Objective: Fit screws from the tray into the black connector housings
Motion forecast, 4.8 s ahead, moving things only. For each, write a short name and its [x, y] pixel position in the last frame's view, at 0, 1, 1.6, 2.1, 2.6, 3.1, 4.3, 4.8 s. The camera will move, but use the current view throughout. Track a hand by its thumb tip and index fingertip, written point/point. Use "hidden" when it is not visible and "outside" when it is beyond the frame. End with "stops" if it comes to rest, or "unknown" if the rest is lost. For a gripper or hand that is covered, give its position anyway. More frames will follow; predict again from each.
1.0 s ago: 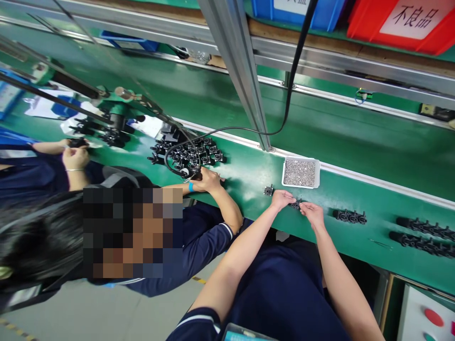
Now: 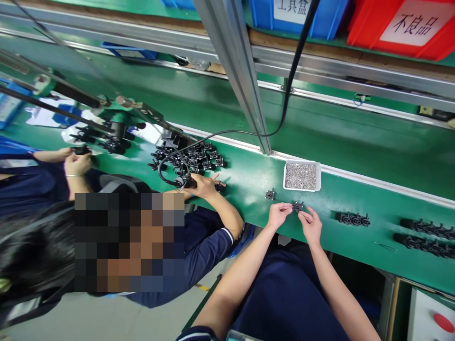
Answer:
black connector housing: [299, 207] [291, 203] [269, 193] stops
black connector housing: [343, 218] [343, 218] [343, 218] [339, 215] [305, 204] stops
left hand: [294, 209]/[293, 205] [289, 210]/[284, 205] [279, 211]/[278, 212] [300, 183]/[301, 182] [305, 180]/[304, 181] [302, 204]/[301, 203] stops
right hand: [301, 214]/[307, 207] [292, 209]/[295, 201] [288, 207]/[287, 204] [338, 218]/[337, 211] [311, 195]/[310, 190] [312, 208]/[311, 210] [308, 205]/[314, 199] [306, 205]/[307, 203]

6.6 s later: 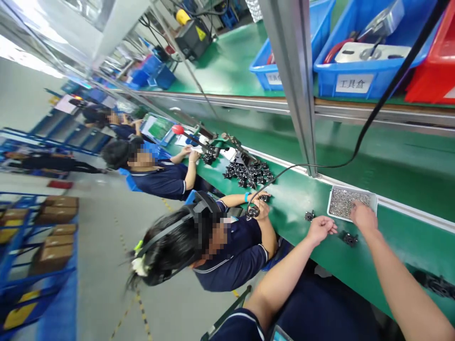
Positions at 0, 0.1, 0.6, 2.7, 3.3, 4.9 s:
black connector housing: [348, 239] [348, 239] [349, 239] [325, 229] stops
black connector housing: [426, 280] [426, 280] [426, 280] [426, 280] [423, 284] [355, 253]
black connector housing: [451, 291] [451, 291] [451, 291] [451, 291] [447, 294] [368, 258]
left hand: [335, 221]/[335, 223] [332, 227]/[330, 228] [340, 240]/[343, 240] [359, 278]/[354, 271] [413, 286]/[432, 281] [344, 268]/[340, 264]
right hand: [352, 211]/[351, 205] [355, 211]/[356, 204] [355, 251]/[364, 249] [361, 272]/[356, 267] [453, 299]/[449, 287] [352, 271]/[343, 269]

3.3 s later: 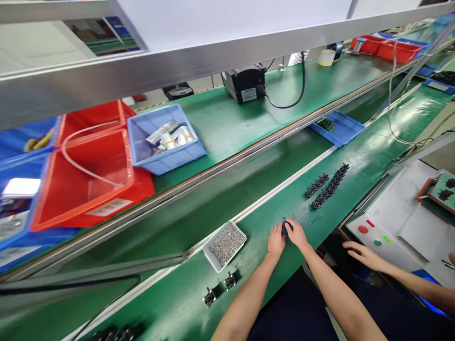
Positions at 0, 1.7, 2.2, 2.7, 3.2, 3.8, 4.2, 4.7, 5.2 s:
black connector housing: [284, 230] [246, 271] stops
black connector housing: [286, 224] [253, 262] [253, 262] [256, 260] [257, 259] [257, 259] [254, 262] stops
left hand: [282, 238]/[283, 225] [251, 292]/[250, 291] [255, 286]/[256, 285] [242, 274]/[248, 269] [245, 271]/[245, 260] [240, 265]/[243, 261] [242, 266]/[243, 257] [245, 267]/[237, 254] [247, 281]/[249, 271]
right hand: [287, 225]/[285, 220] [245, 293]/[244, 299] [257, 276]/[258, 277] [257, 270]/[258, 272] [256, 269]/[259, 270] [255, 270]/[261, 273] [235, 244]/[234, 245] [234, 243]/[234, 243] [247, 256]/[243, 247]

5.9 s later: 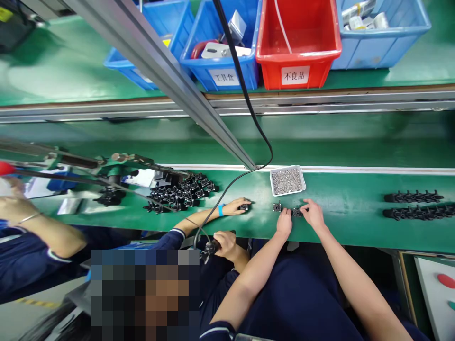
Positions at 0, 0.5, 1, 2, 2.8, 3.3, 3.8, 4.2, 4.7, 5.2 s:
black connector housing: [296, 211] [297, 210] [296, 212] [295, 212] [275, 213] [264, 203] [253, 194] stops
black connector housing: [303, 210] [304, 208] [304, 209] [304, 210] [305, 211] [305, 211] [305, 211] [305, 211] [308, 211] [312, 212]
left hand: [287, 217]/[292, 214] [284, 218]/[287, 218] [291, 218]/[292, 213] [293, 217]/[291, 214] [271, 214]/[276, 206] [256, 193]/[255, 187] [284, 183]/[287, 186] [290, 189]/[293, 191] [304, 207]/[305, 210] [305, 207]/[306, 209]
right hand: [304, 210]/[302, 201] [303, 208]/[304, 201] [302, 209]/[302, 204] [302, 210]/[301, 205] [286, 216]/[284, 211] [267, 188]/[266, 185] [290, 185]/[290, 186] [305, 188]/[305, 193] [312, 208]/[315, 215] [311, 216]/[310, 207]

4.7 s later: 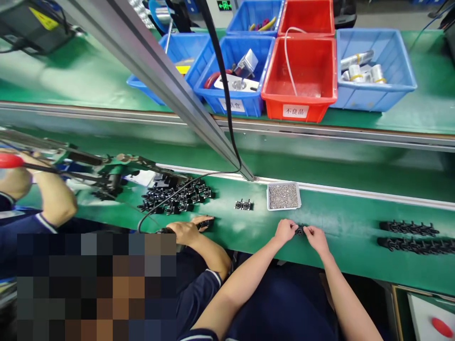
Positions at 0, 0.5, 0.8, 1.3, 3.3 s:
black connector housing: [301, 230] [305, 233] [306, 235] [305, 236] [307, 239]
left hand: [297, 226]/[297, 229] [298, 226]/[299, 228] [299, 227]/[300, 229] [299, 224]/[297, 226] [279, 202]/[279, 201]
right hand: [305, 227]/[307, 236] [304, 236]/[303, 226] [304, 238]/[303, 228] [303, 238]/[303, 229] [287, 200]/[286, 200]

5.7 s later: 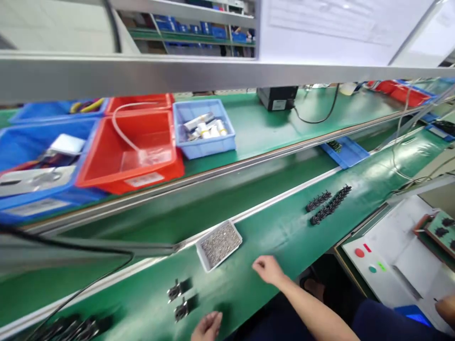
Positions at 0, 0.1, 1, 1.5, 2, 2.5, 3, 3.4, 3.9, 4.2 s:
row of black connector housings: [326, 210] [326, 210] [321, 217] [276, 246] [255, 261] stops
black connector housing: hidden hidden [338, 205] [294, 232] [275, 235] [275, 235] [275, 235] [269, 233] [284, 237] [284, 236]
left hand: [220, 312]/[211, 315] [254, 288]/[248, 288] [314, 227]/[312, 216] [265, 261]/[264, 248] [234, 258]/[237, 253] [224, 252]/[224, 252] [220, 252]/[224, 251] [220, 251]/[225, 249] [223, 253]/[223, 249] [229, 295]/[230, 284]
right hand: [255, 265]/[253, 268] [292, 235]/[289, 237] [334, 206]/[336, 208] [292, 231]/[295, 231] [250, 249]/[248, 247] [226, 246]/[225, 248] [282, 229]/[279, 225] [276, 234]/[271, 230] [286, 243]/[287, 233] [297, 244]/[294, 238]

